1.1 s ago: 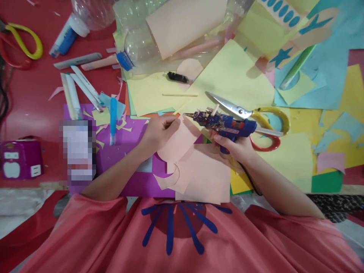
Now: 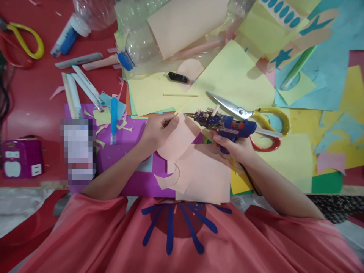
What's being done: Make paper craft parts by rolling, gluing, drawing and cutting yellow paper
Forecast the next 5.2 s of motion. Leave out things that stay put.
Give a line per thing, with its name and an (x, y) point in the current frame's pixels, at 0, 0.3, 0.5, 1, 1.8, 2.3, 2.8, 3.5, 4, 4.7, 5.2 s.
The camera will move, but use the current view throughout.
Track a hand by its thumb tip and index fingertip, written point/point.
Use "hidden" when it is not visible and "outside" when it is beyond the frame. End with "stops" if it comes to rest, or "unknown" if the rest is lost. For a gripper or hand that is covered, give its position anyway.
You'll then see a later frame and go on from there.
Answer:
blue hot glue gun: (225, 126) (225, 126) (225, 126) (226, 126) (227, 126) (228, 126) (229, 125) (230, 125) (241, 122) (317, 119) (318, 119)
rounded pink paper cutout: (179, 137) (178, 136) (177, 135) (175, 133) (172, 129) (170, 127) (169, 125) (168, 123) (165, 116) (188, 136) (191, 135)
left hand: (180, 118)/(165, 129) (179, 116)/(164, 129) (178, 116)/(163, 128) (176, 113)/(160, 127) (171, 109)/(155, 124) (170, 106)/(151, 122) (167, 103)/(148, 121) (165, 101)/(146, 120) (153, 90)/(139, 116) (190, 127)/(172, 126) (194, 127)/(174, 128)

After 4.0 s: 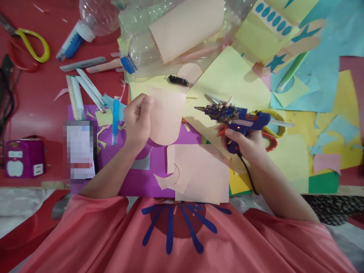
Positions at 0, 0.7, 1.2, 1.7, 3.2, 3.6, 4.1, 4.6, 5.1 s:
blue hot glue gun: (238, 122) (310, 120) stops
rounded pink paper cutout: (166, 117) (187, 136) (190, 136) (201, 133) (196, 139) (196, 141) (192, 140) (191, 142) (190, 143)
thin rolled yellow paper stick: (183, 107) (183, 107) (183, 107) (180, 113) (192, 119) (191, 121) (193, 126) (192, 131) (191, 131)
left hand: (155, 92)/(141, 117) (190, 127)/(172, 127) (194, 127)/(174, 128) (173, 120)/(173, 118) (182, 123)/(181, 124) (182, 125)/(182, 116) (184, 129)/(187, 118) (188, 134)/(190, 122) (187, 134)/(191, 122)
right hand: (219, 131)/(222, 135) (307, 122)/(321, 134) (196, 129)/(199, 138) (202, 122)/(206, 128) (200, 126)/(204, 139) (199, 126)/(202, 138) (199, 129)/(197, 125) (194, 132)/(195, 131) (193, 133)/(192, 133)

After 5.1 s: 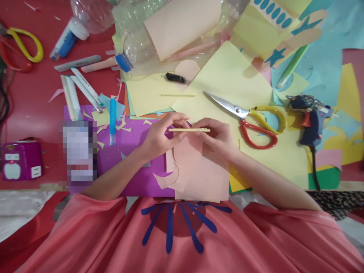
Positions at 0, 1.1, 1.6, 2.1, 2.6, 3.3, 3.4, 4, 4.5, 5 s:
rounded pink paper cutout: (188, 142) (189, 141) (189, 141) (186, 141) (186, 143) (187, 144) (186, 142) (187, 144) (196, 138) (194, 141)
thin rolled yellow paper stick: (189, 130) (192, 127) (193, 126) (189, 127) (188, 129) (189, 128) (188, 126) (188, 127) (196, 116) (189, 122)
left hand: (186, 133)/(189, 120) (187, 129)/(180, 110) (186, 129)/(179, 111) (187, 129)/(187, 129) (187, 130)/(187, 132) (189, 130)/(191, 127) (189, 129)/(191, 126) (188, 129)/(190, 126) (178, 117)/(172, 119) (166, 112)/(171, 120)
right hand: (191, 132)/(190, 131) (195, 130)/(195, 129) (196, 128)/(197, 127) (195, 130)/(196, 128) (193, 133)/(190, 129) (194, 132)/(191, 128) (194, 133)/(191, 120) (195, 130)/(191, 126) (207, 116)/(206, 117) (201, 121)/(198, 123)

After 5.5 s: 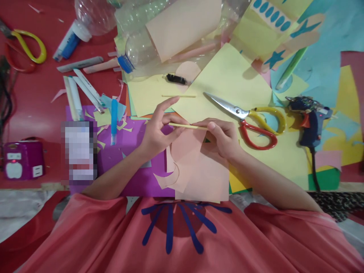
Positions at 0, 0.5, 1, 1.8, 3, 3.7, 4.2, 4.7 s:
blue hot glue gun: (310, 116) (310, 116) (310, 116) (310, 116) (310, 116) (310, 116) (310, 116) (285, 118)
rounded pink paper cutout: (188, 72) (188, 72) (188, 72) (188, 72) (207, 101) (187, 121) (187, 128) (188, 130)
thin rolled yellow paper stick: (189, 127) (184, 119) (187, 124) (189, 118) (189, 118) hidden hidden hidden
left hand: (188, 131)/(179, 99) (183, 123)/(170, 94) (187, 129)/(180, 102) (162, 98)/(163, 101) (178, 115)/(179, 112) (186, 119)/(183, 122) (187, 120)/(187, 122) (188, 121)/(186, 124)
right hand: (206, 123)/(189, 128) (225, 106)/(215, 116) (199, 125)/(201, 120) (203, 101)/(206, 113) (214, 124)/(206, 127) (231, 131)/(223, 136) (295, 123)/(321, 132) unknown

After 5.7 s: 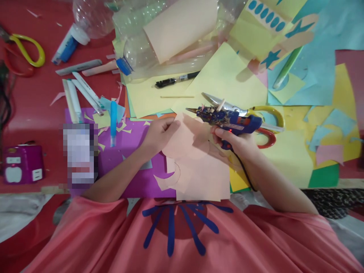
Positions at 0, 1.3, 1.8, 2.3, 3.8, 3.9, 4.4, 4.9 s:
blue hot glue gun: (230, 122) (221, 127) (222, 127) (223, 126) (234, 121) (234, 120) (234, 120) (228, 124)
rounded pink paper cutout: (183, 136) (183, 137) (181, 136) (179, 133) (170, 122) (170, 122) (170, 122) (174, 128)
left hand: (182, 120)/(167, 134) (179, 121)/(166, 133) (181, 119)/(164, 132) (177, 118)/(162, 131) (166, 104)/(149, 124) (165, 105)/(149, 124) (166, 106)/(149, 124) (172, 113)/(155, 128)
right hand: (212, 130)/(216, 134) (205, 134)/(206, 138) (206, 134)/(213, 141) (206, 133)/(214, 140) (215, 129)/(223, 140) (215, 128)/(223, 141) (215, 126)/(223, 141) (212, 132)/(219, 142)

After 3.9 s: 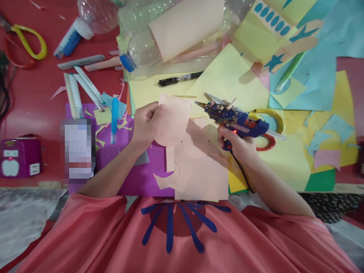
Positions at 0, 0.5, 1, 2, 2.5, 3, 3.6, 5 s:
blue hot glue gun: (237, 121) (237, 121) (230, 124) (269, 115) hidden hidden (313, 121) (313, 121)
rounded pink paper cutout: (172, 121) (173, 121) (176, 127) (171, 118) (175, 122) (178, 129) (180, 131) (189, 138)
thin rolled yellow paper stick: (184, 96) (184, 96) (184, 96) (184, 96) (184, 96) (184, 96) (180, 95) (187, 116)
left hand: (168, 103)/(150, 121) (168, 104)/(151, 122) (174, 111)/(157, 126) (162, 100)/(150, 120) (169, 105)/(154, 123) (173, 115)/(162, 126) (177, 118)/(167, 127) (191, 131)/(191, 131)
right hand: (216, 128)/(223, 142) (216, 127)/(224, 142) (212, 132)/(219, 143) (259, 124)/(257, 120) unknown

